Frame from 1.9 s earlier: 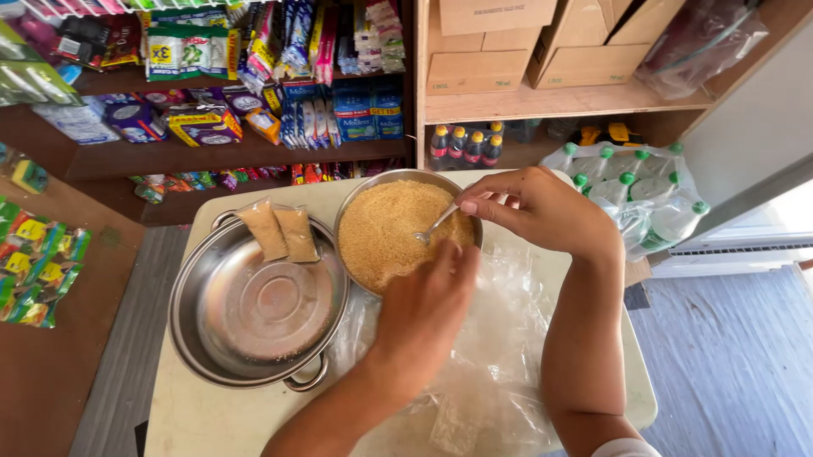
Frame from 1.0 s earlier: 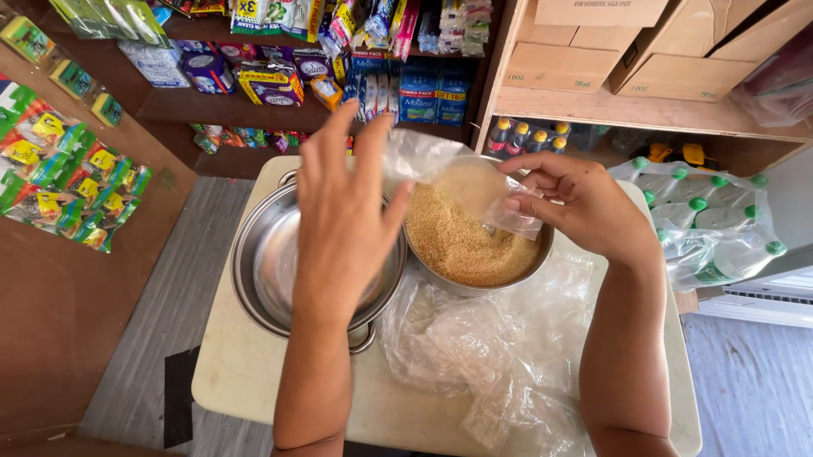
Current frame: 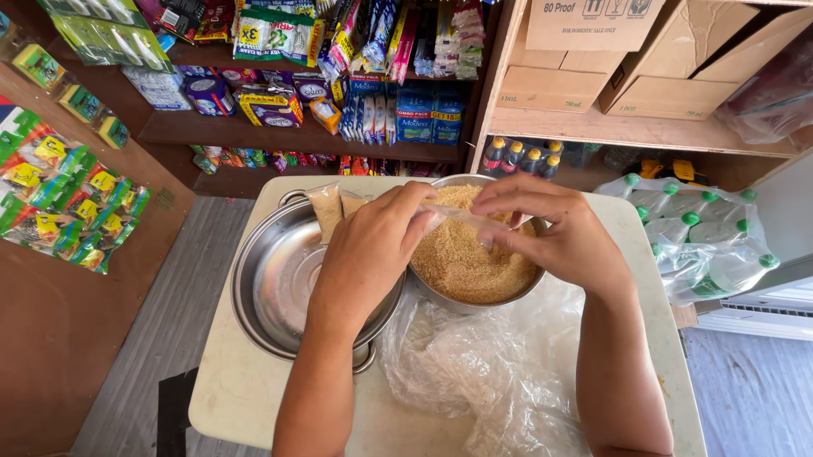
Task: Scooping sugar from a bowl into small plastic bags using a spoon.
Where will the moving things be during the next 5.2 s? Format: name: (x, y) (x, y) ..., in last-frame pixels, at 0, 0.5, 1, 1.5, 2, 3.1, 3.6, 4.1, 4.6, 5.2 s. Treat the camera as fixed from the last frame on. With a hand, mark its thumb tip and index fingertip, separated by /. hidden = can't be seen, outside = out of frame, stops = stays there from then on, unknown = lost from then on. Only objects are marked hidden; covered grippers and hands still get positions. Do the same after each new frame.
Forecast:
metal spoon: (504, 234) (504, 234) (504, 234) (504, 234) (504, 234) (504, 234) (511, 226) (515, 220) (517, 220) (536, 178)
small clear plastic bag: (460, 218) (457, 222) (458, 213) (458, 201) (463, 212) (455, 222) (466, 223) (457, 211) (446, 208) (448, 210)
left hand: (434, 215)/(427, 194) (427, 225)/(423, 217) (466, 237)/(454, 185) (442, 209)/(440, 199) (446, 223)/(449, 217) (462, 247)/(447, 203) (464, 248)/(453, 205) (448, 236)/(437, 205) (441, 232)/(428, 203) (445, 231)/(428, 207)
right hand: (486, 239)/(479, 212) (507, 200)/(506, 214) (491, 192)/(494, 218) (510, 202)/(519, 174) (482, 223)/(492, 190) (490, 236)/(485, 223) (482, 252)/(462, 208) (519, 211)/(512, 191) (528, 213)/(525, 191) (554, 157)/(548, 161)

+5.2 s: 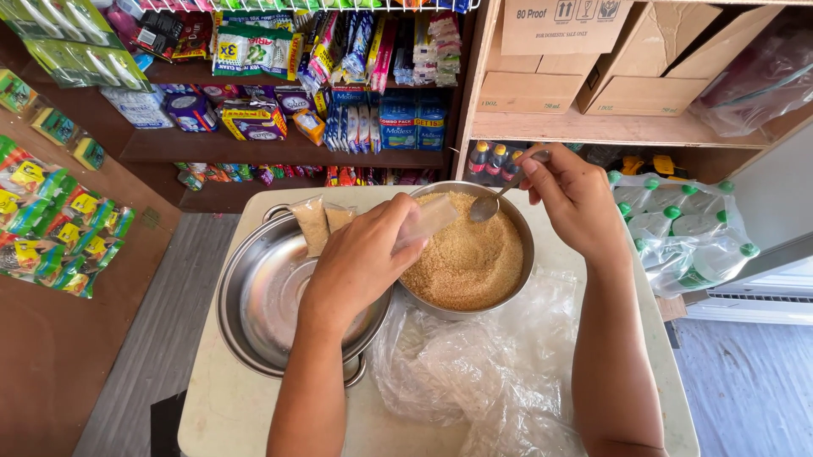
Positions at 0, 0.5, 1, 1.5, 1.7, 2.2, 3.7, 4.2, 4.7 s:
metal spoon: (508, 187) (482, 204) (487, 206) (519, 181) (522, 180) (498, 186) (496, 201) (528, 173) (524, 177)
left hand: (425, 242)/(407, 218) (444, 248)/(410, 212) (438, 245)/(412, 217) (440, 256)/(413, 220) (441, 256)/(416, 218) (445, 254)/(422, 216) (438, 246)/(422, 217) (441, 251)/(424, 218) (436, 246)/(421, 211)
right hand: (529, 164)/(523, 168) (492, 180)/(489, 190) (504, 177)/(495, 189) (563, 147)/(549, 154) (572, 144)/(556, 153) (539, 153)/(523, 163) (517, 168)/(507, 183) (580, 141)/(562, 149) (576, 141)/(558, 152)

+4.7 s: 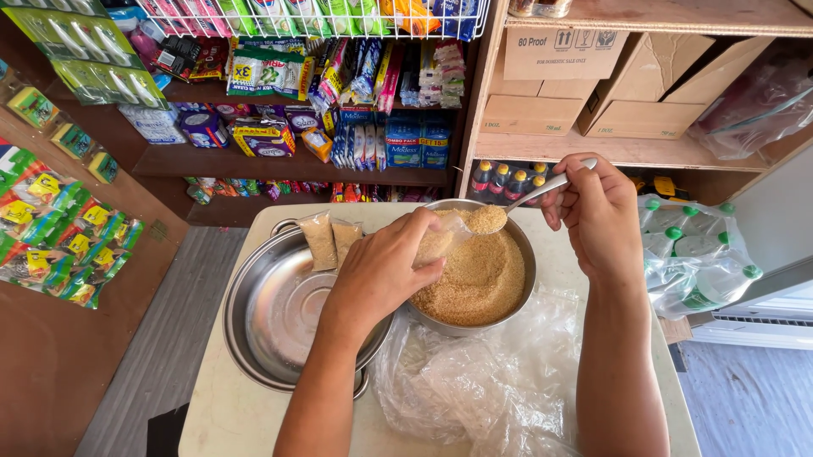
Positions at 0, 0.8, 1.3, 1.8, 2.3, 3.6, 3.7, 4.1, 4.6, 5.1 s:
metal spoon: (528, 197) (479, 223) (537, 187) (487, 217) (494, 221) (478, 223) (482, 222) (544, 195) (507, 240) (517, 213)
right hand: (578, 163)/(560, 173) (511, 214)/(493, 211) (598, 156)/(576, 163) (503, 197)/(494, 208) (522, 188)/(509, 202) (520, 210)/(504, 209) (524, 213)/(508, 215) (602, 166)/(583, 172) (512, 217)/(509, 230) (551, 180)/(536, 192)

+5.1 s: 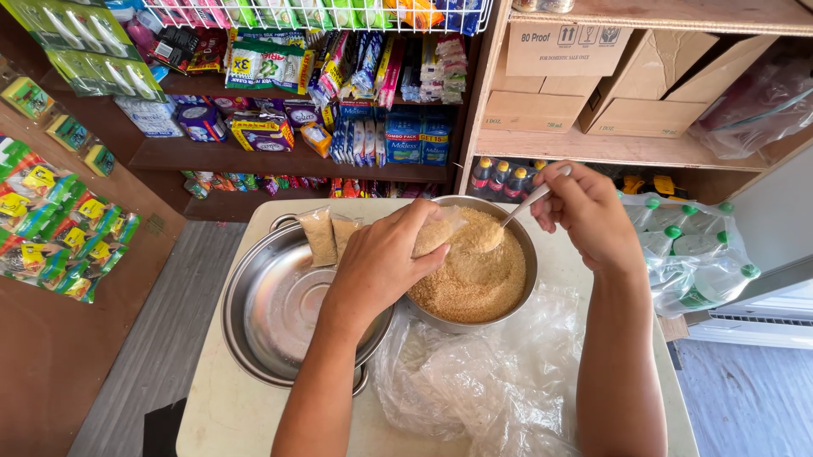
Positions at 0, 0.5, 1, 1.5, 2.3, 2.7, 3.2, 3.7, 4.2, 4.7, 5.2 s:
metal spoon: (521, 207) (531, 192) (489, 209) (528, 194) (504, 225) (518, 210) (535, 194) (494, 213) (523, 201) (527, 197) (502, 222)
left hand: (450, 247)/(433, 215) (455, 255)/(439, 218) (458, 253)/(444, 214) (457, 249)/(443, 213) (458, 250)/(442, 217) (459, 251)/(441, 218) (459, 256)/(445, 220) (461, 258)/(450, 219) (463, 249)/(450, 205) (458, 248)/(444, 212) (457, 248)/(442, 209)
right hand: (556, 174)/(541, 185) (582, 161)/(564, 170) (520, 190)/(506, 190) (587, 172)/(568, 175) (511, 203)/(508, 219) (550, 175)/(536, 187) (593, 160)/(573, 170) (524, 194)/(511, 196) (580, 183)/(561, 184) (557, 172)/(546, 180) (512, 200)/(507, 216)

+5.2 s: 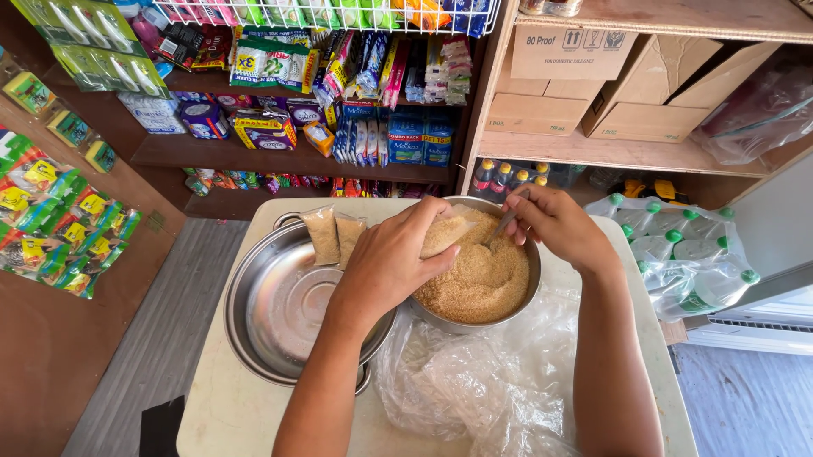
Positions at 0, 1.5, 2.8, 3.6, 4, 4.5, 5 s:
metal spoon: (503, 223) (511, 212) (497, 234) (541, 192) (532, 196) (511, 206) (495, 217)
right hand: (512, 201)/(507, 217) (552, 204)/(538, 205) (507, 204)/(500, 222) (597, 156)/(577, 168) (586, 159)/(565, 173) (552, 175)/(537, 184) (535, 204)/(521, 207)

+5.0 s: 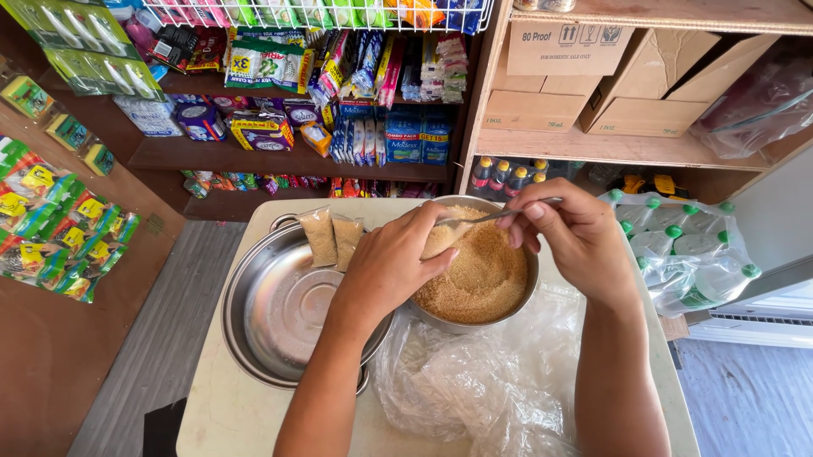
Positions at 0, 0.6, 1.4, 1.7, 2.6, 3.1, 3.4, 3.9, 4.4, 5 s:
metal spoon: (493, 216) (545, 187) (503, 224) (525, 203) (481, 225) (524, 209) (499, 239) (503, 241) (491, 246) (491, 246)
small clear plastic bag: (443, 235) (441, 229) (440, 233) (442, 231) (443, 231) (438, 228) (437, 229) (437, 229) (434, 227) (426, 230)
right hand: (532, 202)/(519, 206) (598, 155)/(578, 167) (521, 188)/(515, 210) (570, 161)/(552, 177) (515, 216)/(502, 219) (556, 181)/(545, 190) (506, 217)/(506, 229) (516, 220)/(525, 218) (498, 203)/(498, 194) (474, 213)/(477, 205)

